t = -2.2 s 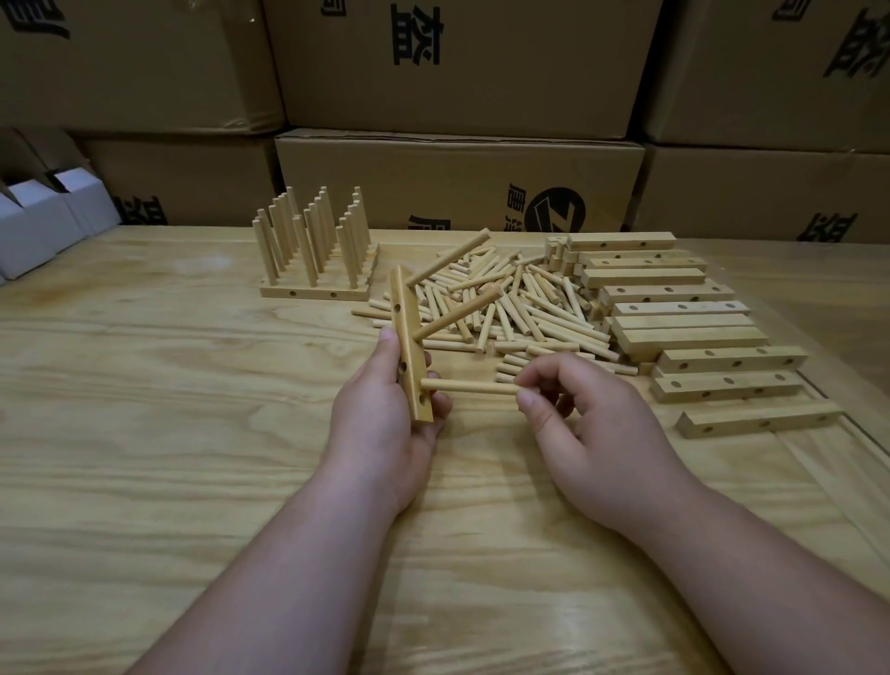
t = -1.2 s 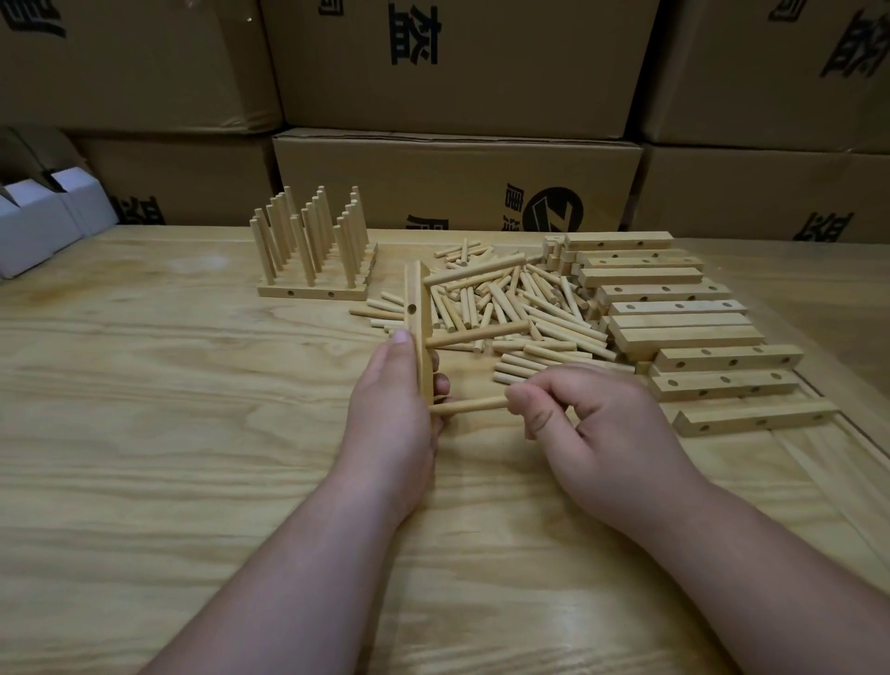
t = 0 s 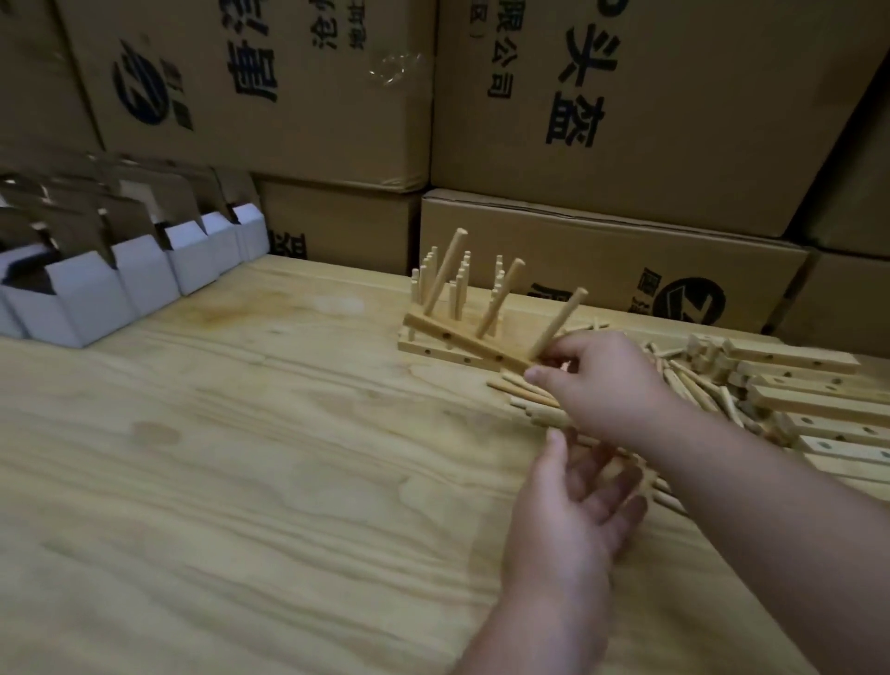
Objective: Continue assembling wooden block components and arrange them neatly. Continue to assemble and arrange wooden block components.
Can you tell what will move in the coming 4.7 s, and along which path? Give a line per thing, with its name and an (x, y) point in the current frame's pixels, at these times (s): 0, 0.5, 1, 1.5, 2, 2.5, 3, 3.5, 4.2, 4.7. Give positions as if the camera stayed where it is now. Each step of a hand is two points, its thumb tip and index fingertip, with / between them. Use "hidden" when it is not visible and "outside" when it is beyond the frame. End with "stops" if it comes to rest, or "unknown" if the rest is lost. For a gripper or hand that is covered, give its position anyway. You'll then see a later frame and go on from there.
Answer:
wooden bar with pegs: (470, 344) hidden hidden hidden (445, 362) stops
wooden dowel: (556, 324) hidden hidden hidden (495, 333) stops
wooden bar with holes: outside outside outside outside outside outside outside outside (657, 440) (592, 412)
wooden dowel: hidden hidden hidden hidden hidden (528, 495) (528, 495) (528, 495) (528, 495) (602, 561)

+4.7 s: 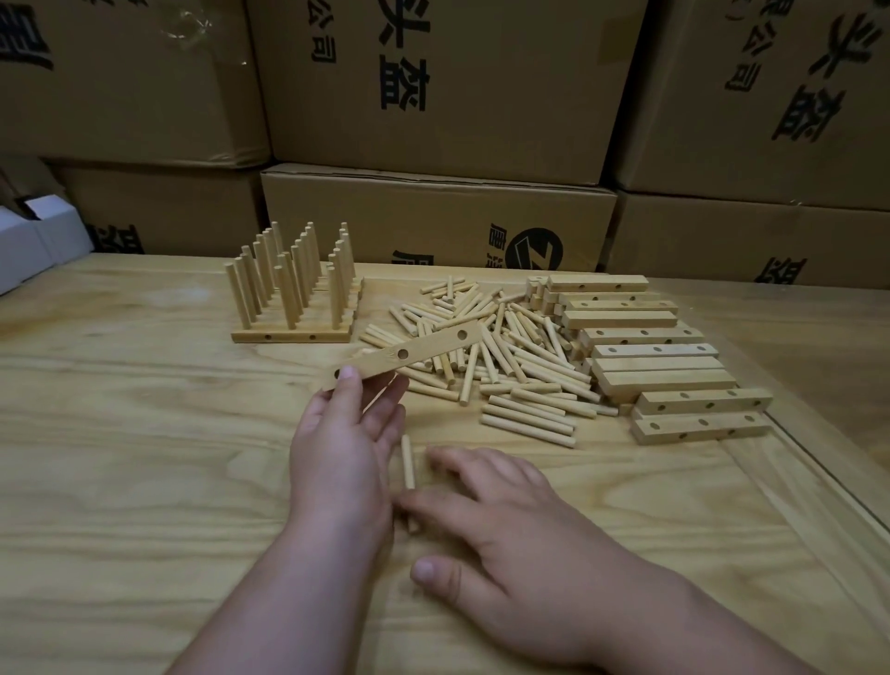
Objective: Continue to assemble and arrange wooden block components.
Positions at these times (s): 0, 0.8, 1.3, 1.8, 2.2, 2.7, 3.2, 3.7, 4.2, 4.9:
wooden bar with holes: (407, 353) (418, 418) (423, 465) (435, 497) (434, 494) (435, 496) (432, 491) (435, 507) (439, 515) (442, 518)
wooden dowel: (409, 480) (502, 412) (493, 372) (483, 388) (493, 408) (490, 401) (492, 408) (508, 420) (508, 422) (511, 427)
left hand: (351, 367)/(363, 373) (348, 370)/(370, 364) (422, 361)/(417, 378) (400, 366)/(459, 404) (397, 362)/(458, 382) (415, 361)/(463, 394) (395, 358)/(456, 382) (428, 371)/(473, 405) (428, 377)/(471, 421) (432, 371)/(469, 445)
right hand: (410, 564)/(389, 479) (527, 430)/(508, 413) (534, 386)/(521, 387) (517, 405)/(508, 388) (524, 417)/(509, 402) (527, 396)/(518, 424) (512, 415)/(505, 405) (505, 424)/(495, 412) (500, 425)/(494, 415) (497, 425)/(489, 421)

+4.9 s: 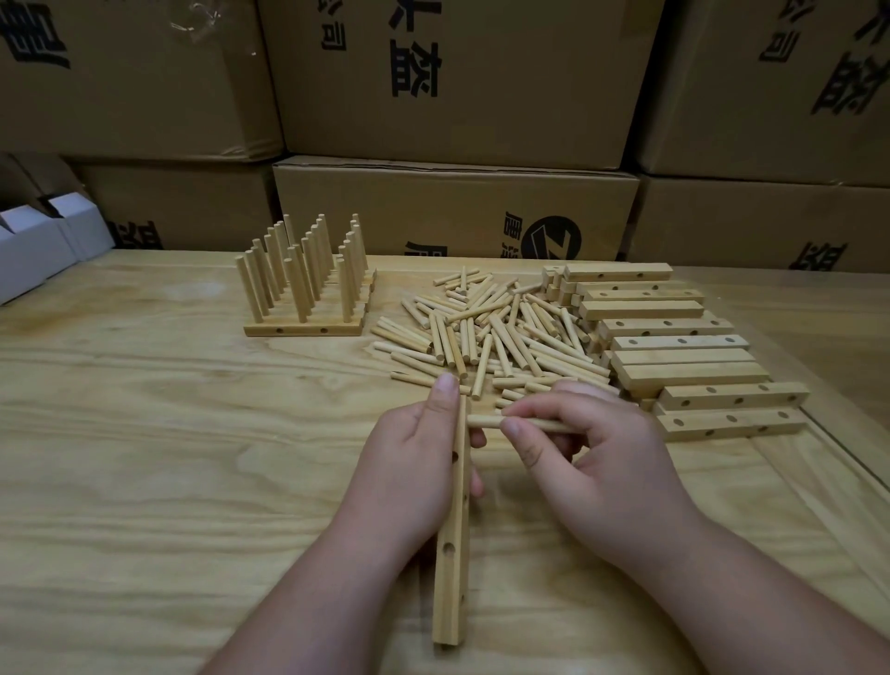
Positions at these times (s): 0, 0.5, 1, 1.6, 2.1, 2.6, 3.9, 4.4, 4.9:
wooden bar with holes: (453, 515) (453, 517) (459, 524) (465, 487) (441, 436) (443, 430) (453, 439) (453, 444) (454, 448)
wooden dowel: (523, 423) (517, 424) (521, 428) (532, 400) (484, 333) (489, 335) (511, 351) (515, 357) (520, 370)
wooden dowel: hidden hidden (510, 419) (510, 419) (529, 421) (493, 406) (515, 428) (509, 434) (503, 440)
left hand: (441, 364)/(480, 441) (438, 370)/(476, 441) (443, 377)/(478, 464) (438, 357)/(504, 415) (407, 358)/(469, 390) (407, 361)/(466, 382) (428, 370)/(479, 402) (430, 374)/(476, 404) (437, 379)/(473, 415)
right hand: (508, 421)/(500, 417) (498, 426)/(489, 421) (493, 429)/(493, 441) (512, 402)/(510, 402) (554, 411)/(547, 412) (522, 421)/(515, 419) (508, 435)/(504, 424) (507, 434)/(498, 434) (494, 433)/(487, 447)

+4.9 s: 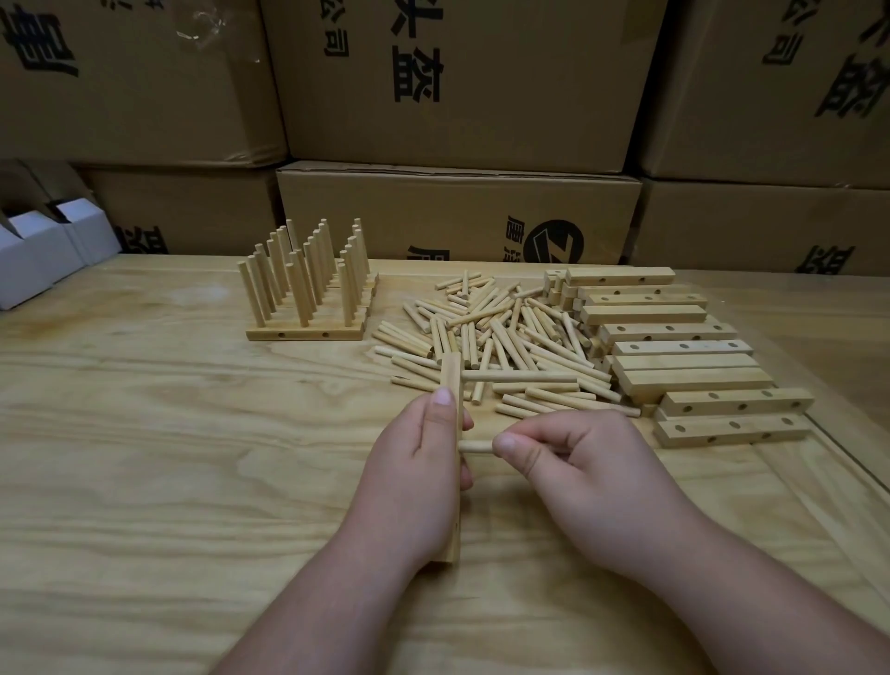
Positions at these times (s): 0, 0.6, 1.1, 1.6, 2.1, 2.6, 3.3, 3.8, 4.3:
wooden bar with holes: (452, 454) (462, 459) (458, 462) (472, 471) (400, 418) (398, 404) (399, 402) (402, 406) (401, 392)
wooden dowel: (519, 376) (529, 387) (526, 389) (543, 392) (420, 317) (412, 305) (438, 308) (454, 319) (465, 316)
wooden dowel: (501, 447) (526, 456) (526, 457) (541, 469) (440, 366) (432, 354) (452, 370) (464, 387) (472, 393)
wooden dowel: (526, 415) (526, 415) (526, 415) (526, 415) (535, 415) (520, 422) (471, 457) (465, 469) (468, 476)
left hand: (436, 384)/(472, 420) (447, 389)/(479, 430) (445, 389)/(477, 437) (465, 393)/(498, 443) (367, 373)/(427, 370) (367, 366)/(416, 361) (371, 358)/(420, 354) (377, 361)/(421, 350) (378, 368)/(429, 358)
right hand: (492, 439)/(485, 453) (558, 389)/(544, 382) (554, 387)/(540, 388) (589, 366)/(545, 389) (552, 429)/(541, 418) (544, 426)/(531, 417) (492, 454)/(481, 447) (479, 467)/(469, 466) (487, 469)/(473, 475)

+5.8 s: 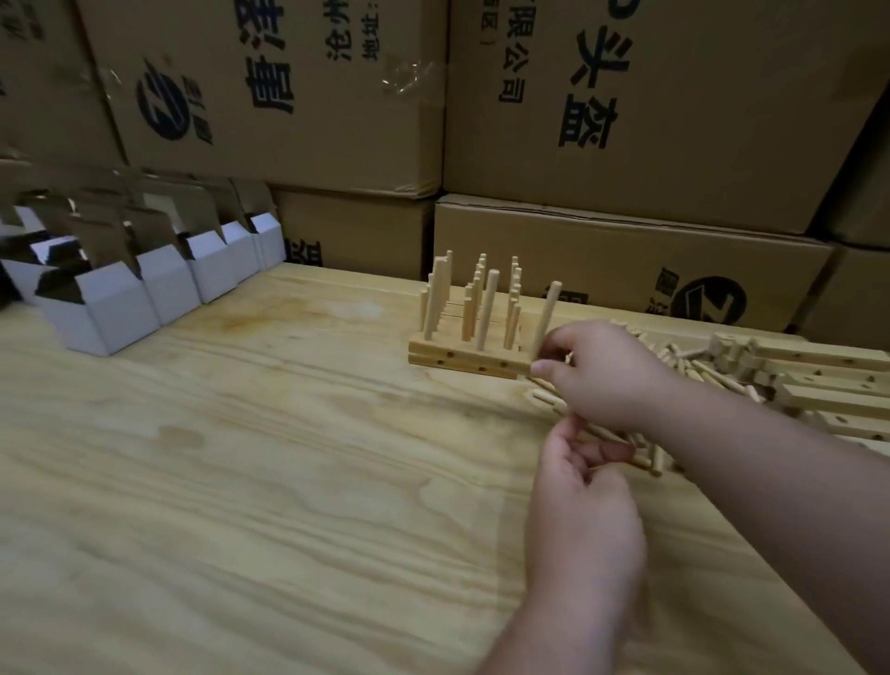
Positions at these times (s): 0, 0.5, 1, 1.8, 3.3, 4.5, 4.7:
wooden bar with holes: (476, 355) (471, 366) (467, 376) stops
wooden dowel: (435, 301) (431, 317) (427, 331) stops
wooden dowel: (487, 309) (478, 324) (470, 338) stops
wooden dowel: (545, 320) (530, 334) (516, 345) stops
wooden bar with holes: hidden hidden hidden outside (726, 518) (681, 539) (675, 537)
wooden dowel: hidden hidden hidden (819, 512) (819, 512) (782, 531) (779, 525)

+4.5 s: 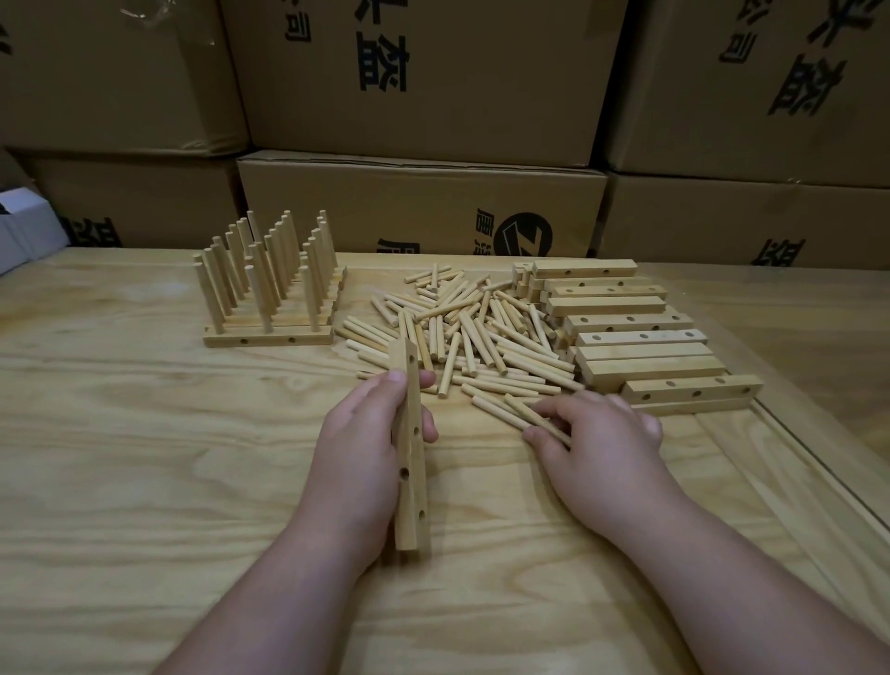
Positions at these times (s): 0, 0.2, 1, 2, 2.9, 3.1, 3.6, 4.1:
wooden bar with holes: (407, 445) (405, 445) (429, 470) (416, 515) (450, 531) stops
wooden dowel: (538, 420) (534, 417) (511, 407) (481, 424) stops
left hand: (394, 367)/(440, 375) (389, 369)/(435, 373) (438, 380)/(458, 391) (410, 364)/(454, 439) (439, 382)/(480, 431) (441, 382)/(469, 454) stops
right hand: (524, 416)/(528, 395) (527, 414)/(524, 400) (498, 416)/(493, 399) (485, 423)/(476, 424) (479, 412)/(524, 462) (478, 412)/(516, 454) (484, 409)/(491, 433) (482, 410)/(504, 459)

